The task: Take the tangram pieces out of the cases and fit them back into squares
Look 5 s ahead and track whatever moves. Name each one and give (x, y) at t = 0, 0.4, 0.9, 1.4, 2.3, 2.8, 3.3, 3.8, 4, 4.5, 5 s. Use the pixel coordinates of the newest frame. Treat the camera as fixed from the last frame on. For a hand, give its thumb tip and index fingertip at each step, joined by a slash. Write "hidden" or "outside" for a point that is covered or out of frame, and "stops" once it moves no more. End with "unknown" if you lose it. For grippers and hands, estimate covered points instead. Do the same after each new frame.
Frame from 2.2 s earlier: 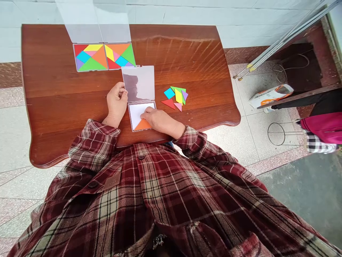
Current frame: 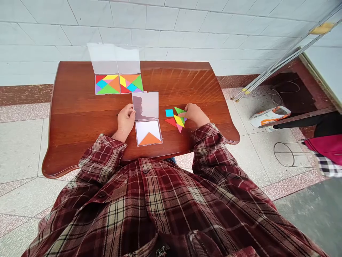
large green triangle piece: (180, 113) (183, 113) (182, 113) (183, 110) (140, 133) stops
right hand: (178, 115)/(184, 112) (180, 116)/(187, 111) (180, 115)/(187, 110) (184, 106)/(189, 108) (146, 130)/(148, 130) (149, 136)/(146, 132) (174, 117)/(172, 116) (176, 121)/(177, 115) (177, 121)/(177, 117) (172, 123)/(170, 119) (172, 123)/(170, 118)

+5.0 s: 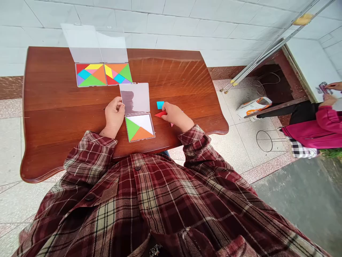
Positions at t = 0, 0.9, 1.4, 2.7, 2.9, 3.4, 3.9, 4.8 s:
red triangle piece: (160, 114) (145, 119) (146, 116) stops
yellow parallelogram piece: (170, 114) (170, 114) (170, 114) (169, 111) (169, 111) (170, 107) (146, 119) (132, 117)
right hand: (164, 116)/(162, 112) (147, 121)/(148, 118) (147, 120)/(148, 114) (168, 115)/(171, 111) (168, 115)/(171, 113) (168, 108)/(169, 109) (149, 119)/(145, 119) (140, 116)/(138, 117)

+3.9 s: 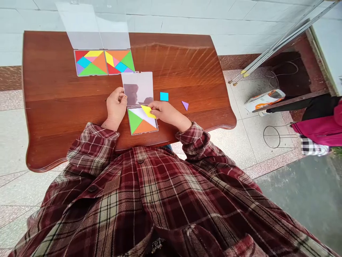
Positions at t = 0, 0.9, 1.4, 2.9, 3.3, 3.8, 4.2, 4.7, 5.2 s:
yellow parallelogram piece: (148, 111) (135, 109) (133, 110) (137, 110) stops
blue square piece: (164, 96) (164, 96) (164, 96) (163, 96) (165, 98) (155, 111) (149, 118) stops
right hand: (152, 112)/(148, 112) (142, 108)/(140, 109) (140, 112)/(139, 112) (166, 101)/(164, 92) (165, 104)/(165, 95) (157, 108)/(157, 109) (153, 116)/(151, 116) (159, 109)/(156, 110) (185, 105)/(186, 103)

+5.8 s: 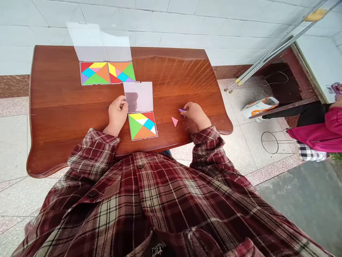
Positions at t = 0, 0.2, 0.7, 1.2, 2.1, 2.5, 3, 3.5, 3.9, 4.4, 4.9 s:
small purple triangle piece: (182, 111) (182, 111) (175, 106) (146, 114) (141, 121) stops
small pink triangle piece: (175, 121) (175, 121) (175, 121) (175, 121) (175, 121) (174, 121) (174, 121) (166, 122) (157, 129) (154, 129) (154, 129)
right hand: (182, 114)/(184, 111) (181, 114)/(184, 112) (177, 106)/(176, 110) (149, 115)/(151, 118) (145, 122)/(144, 123) (154, 117)/(151, 118) (174, 123)/(175, 122) (164, 122)/(169, 124) (157, 128)/(161, 131) (156, 128)/(158, 131) (155, 129)/(157, 133)

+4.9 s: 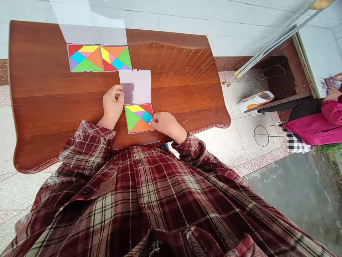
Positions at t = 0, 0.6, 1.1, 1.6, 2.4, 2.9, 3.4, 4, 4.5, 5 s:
clear plastic tangram case: (138, 104) (138, 104) (138, 104) (138, 104) (138, 104) (138, 104) (136, 104) (147, 53) (140, 52) (140, 52)
large orange triangle piece: (141, 126) (141, 126) (141, 126) (141, 126) (141, 126) (141, 126) (140, 126) (147, 75) stops
large green triangle piece: (131, 120) (131, 120) (131, 120) (131, 120) (131, 120) (131, 120) (130, 120) (139, 66) (135, 66) (135, 67)
red triangle piece: (148, 108) (148, 108) (148, 108) (148, 108) (148, 108) (148, 108) (146, 108) (155, 60) (149, 56) (149, 56)
yellow parallelogram piece: (135, 109) (135, 109) (135, 109) (135, 109) (135, 109) (135, 109) (134, 109) (144, 58) (137, 57) (138, 57)
blue square piece: (146, 117) (146, 117) (146, 117) (146, 117) (146, 117) (146, 117) (145, 116) (152, 68) (148, 65) (148, 65)
small purple triangle piece: (140, 114) (140, 114) (140, 114) (140, 114) (140, 114) (140, 114) (138, 114) (147, 64) (142, 63) (142, 62)
small pink triangle piece: (151, 122) (153, 122) (152, 120) (152, 120) (151, 121) (151, 122) (151, 122) (157, 75) (154, 72) (154, 71)
left hand: (126, 93)/(125, 93) (127, 93)/(125, 93) (126, 94)/(125, 93) (125, 95)/(125, 92) (125, 94)/(124, 93) (122, 95)/(123, 92) (120, 98)/(123, 94) (122, 101)/(123, 97) stops
right hand: (153, 122)/(154, 126) (154, 121)/(155, 126) (150, 122)/(154, 124) (152, 123)/(151, 123) (153, 124)/(152, 120) (152, 119)/(154, 115) (147, 96)/(148, 97) (159, 49)/(159, 48) (150, 43)/(150, 43) (151, 43)/(150, 43)

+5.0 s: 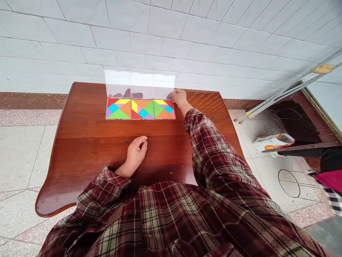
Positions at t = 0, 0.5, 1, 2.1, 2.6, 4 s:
clear plastic tangram case: (119, 98) (119, 98) (117, 99) (151, 141) stops
blue square piece: (113, 108) (113, 108) (111, 110) (148, 154) (149, 153) (172, 145)
small pink triangle piece: (119, 106) (119, 106) (118, 108) (154, 151) stops
left hand: (145, 143)/(147, 140) (119, 126)/(119, 123) (105, 122)/(107, 122) (139, 158)/(141, 157) (141, 133)/(141, 133) (142, 134)/(142, 135)
right hand: (172, 93)/(172, 93) (170, 133)/(169, 129) (163, 168)/(160, 167) (163, 169)/(160, 166) (155, 162)/(152, 153) (173, 145)/(174, 141)

